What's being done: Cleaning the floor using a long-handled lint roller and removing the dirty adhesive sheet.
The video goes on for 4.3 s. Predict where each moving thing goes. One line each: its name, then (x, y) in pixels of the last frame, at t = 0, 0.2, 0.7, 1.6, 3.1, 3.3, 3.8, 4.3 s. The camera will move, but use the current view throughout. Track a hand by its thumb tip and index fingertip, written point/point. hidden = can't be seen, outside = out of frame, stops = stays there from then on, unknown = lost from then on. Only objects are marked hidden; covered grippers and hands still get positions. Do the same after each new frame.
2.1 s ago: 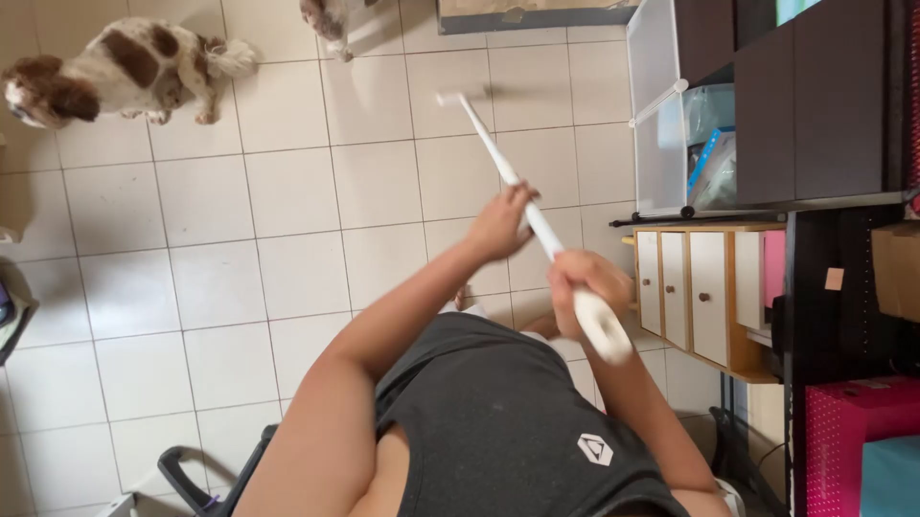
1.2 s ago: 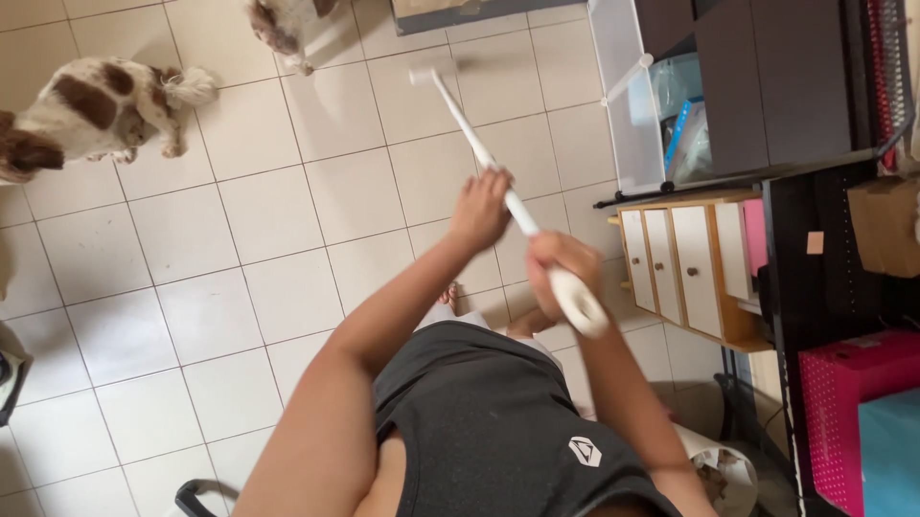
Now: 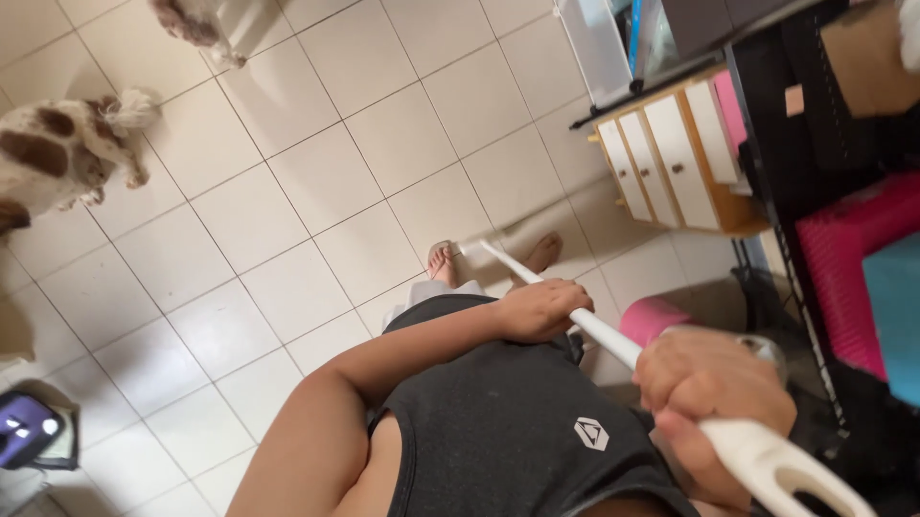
white long-handled lint roller: (535, 281) (552, 283) (564, 189) (612, 223) (597, 230) (602, 215) (605, 221) (626, 271)
left hand: (575, 320)/(585, 309) (581, 330)/(595, 320) (560, 238)/(578, 214) (587, 266)/(579, 259) (571, 274)/(565, 264) (573, 257)/(572, 244) (580, 265)/(577, 253) (594, 327)/(609, 316)
right hand: (651, 426)/(672, 420) (679, 448)/(701, 448) (610, 328)/(621, 328) (524, 331)/(550, 346) (552, 363)/(573, 379) (542, 329)/(555, 348) (571, 344)/(582, 361) (711, 446)/(711, 448)

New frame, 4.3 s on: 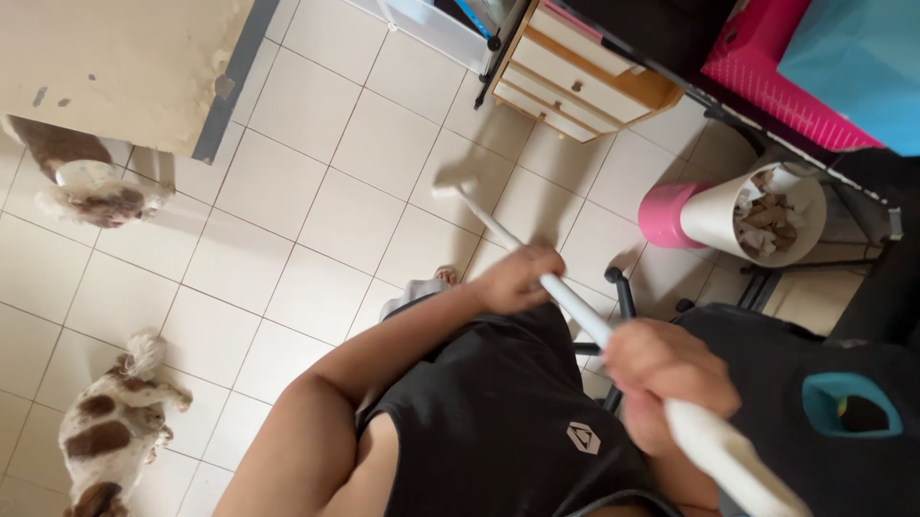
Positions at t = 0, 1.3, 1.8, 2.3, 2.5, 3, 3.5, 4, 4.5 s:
white long-handled lint roller: (515, 246) outside outside outside outside (386, 55) (384, 98) (393, 97) (426, 129)
left hand: (554, 294)/(557, 277) (538, 4)/outside outside outside outside (447, 70)/(428, 59) (447, 119)/(424, 96) (457, 99)/(438, 87) (521, 83)/(498, 67)
right hand: (630, 385)/(640, 382) outside outside outside outside (457, 87)/(463, 81) (445, 126)/(456, 122) (458, 93)/(462, 93) (523, 7)/(537, 17)

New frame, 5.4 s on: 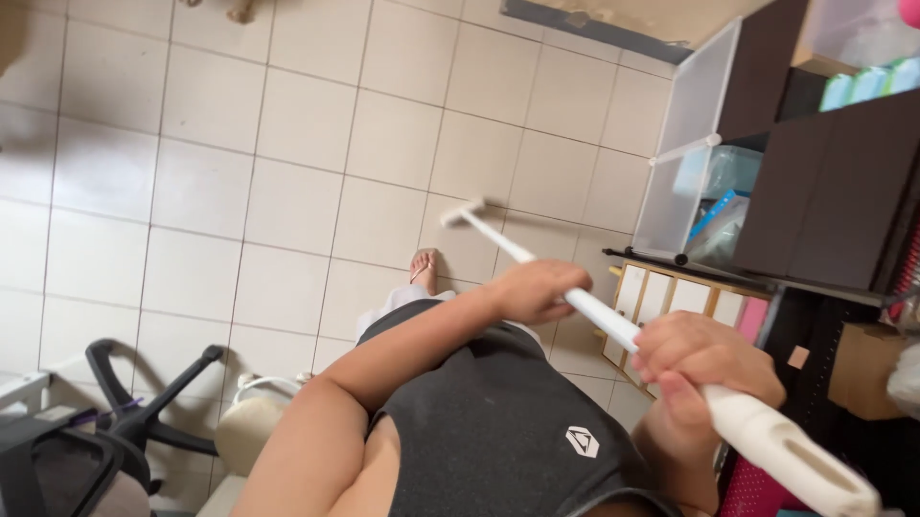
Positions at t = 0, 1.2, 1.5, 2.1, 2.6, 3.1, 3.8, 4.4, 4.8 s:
white long-handled lint roller: (523, 257) (374, 178) (405, 216) (432, 187) (438, 145) (467, 129) (491, 208) (571, 253) (547, 172)
left hand: (576, 311)/(585, 292) (423, 204)/(429, 183) (484, 247)/(486, 225) (502, 233)/(498, 215) (485, 204)/(486, 180) (502, 203)/(499, 147) (538, 276)/(529, 263) (594, 330)/(602, 310) (545, 234)/(546, 194)
right hand: (665, 370)/(665, 380) (483, 223)/(485, 224) (531, 262)/(551, 266) (539, 274)/(547, 286) (504, 231)/(504, 233) (514, 206)/(522, 219) (535, 343)/(559, 339) (624, 401)/(636, 400) (542, 259)/(551, 265)

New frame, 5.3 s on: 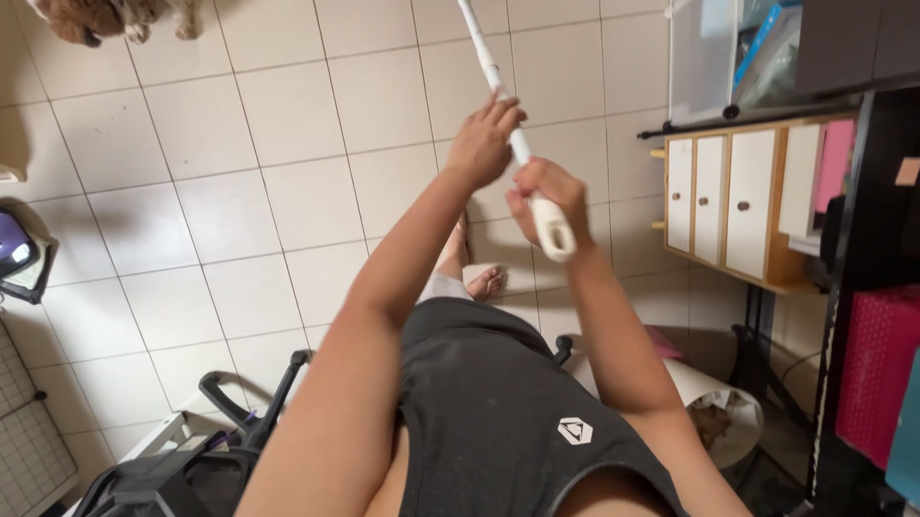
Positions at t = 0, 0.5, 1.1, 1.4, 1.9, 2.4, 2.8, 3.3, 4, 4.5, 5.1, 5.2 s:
white long-handled lint roller: (496, 83) (560, 244) (543, 175) (547, 162) (583, 397) (596, 310) (565, 442) (609, 405) (615, 444) (618, 437) (633, 358) (638, 360)
left hand: (501, 152)/(520, 118) (595, 307)/(626, 284) (550, 225)/(561, 214) (527, 202)/(547, 194) (548, 418)/(565, 412) (549, 323)/(566, 327) (502, 443)/(517, 440) (547, 391)/(563, 395) (551, 409)/(562, 408) (556, 410)/(562, 404) (563, 346)/(604, 346) (563, 353)/(603, 348)
right hand: (512, 190)/(525, 189) (720, 382)/(707, 383) (607, 333)/(613, 330) (581, 327)/(591, 337) outside (571, 460)/(567, 466) outside outside (567, 504)/outside outside (563, 430)/(572, 440) (578, 428)/(585, 441)

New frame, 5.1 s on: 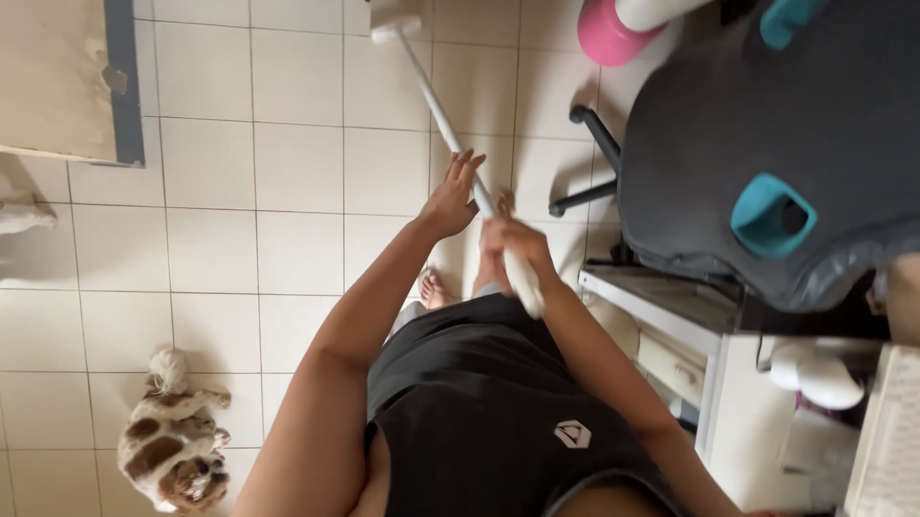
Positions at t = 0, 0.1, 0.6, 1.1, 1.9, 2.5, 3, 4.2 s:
white long-handled lint roller: (454, 144) (451, 140) (537, 106) (588, 151) (341, 170) (287, 170) (280, 209) (121, 97)
left hand: (483, 197)/(479, 155) (486, 200)/(479, 157) (553, 166)/(567, 128) (593, 211)/(613, 174) (417, 193)/(414, 177) (363, 191)/(355, 172) (410, 193)/(402, 168) (235, 107)/(199, 85)
right hand: (482, 258)/(488, 254) (476, 243)/(482, 243) (559, 206)/(562, 209) (586, 253)/(598, 262) (388, 278)/(389, 276) (327, 273)/(320, 269) (309, 262)/(299, 245) (169, 75)/(160, 61)

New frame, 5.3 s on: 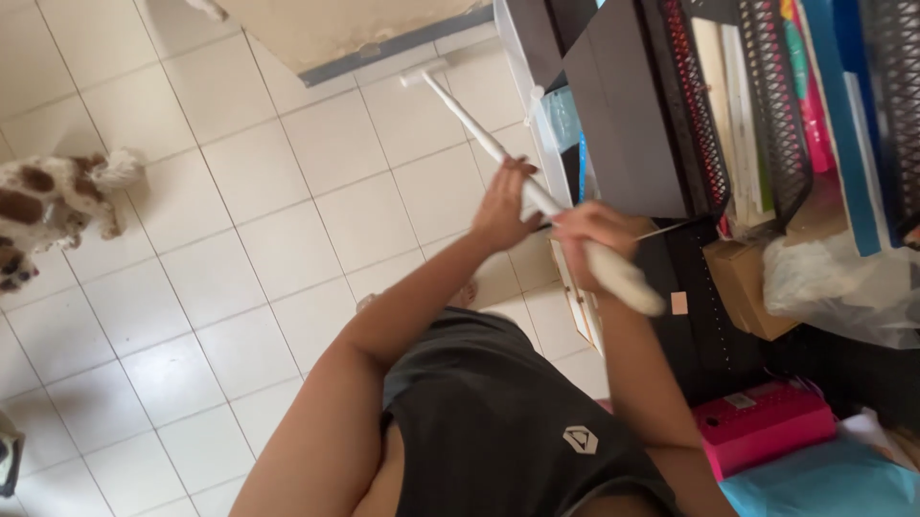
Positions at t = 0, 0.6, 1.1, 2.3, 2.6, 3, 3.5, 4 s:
white long-handled lint roller: (494, 149) (537, 153) (561, 182) (550, 306) (562, 398) (527, 373) (462, 330) (253, 331)
left hand: (538, 216)/(533, 169) (557, 235)/(564, 180) (572, 255)/(580, 206) (554, 342)/(570, 312) (568, 431)/(588, 409) (535, 404)/(552, 391) (476, 349)/(474, 331) (130, 348)/(154, 329)
right hand: (562, 226)/(562, 233) (581, 262)/(583, 264) (608, 291)/(608, 294) (577, 445)/(576, 443) outside outside (422, 462)/(448, 427) (457, 334)/(448, 332)

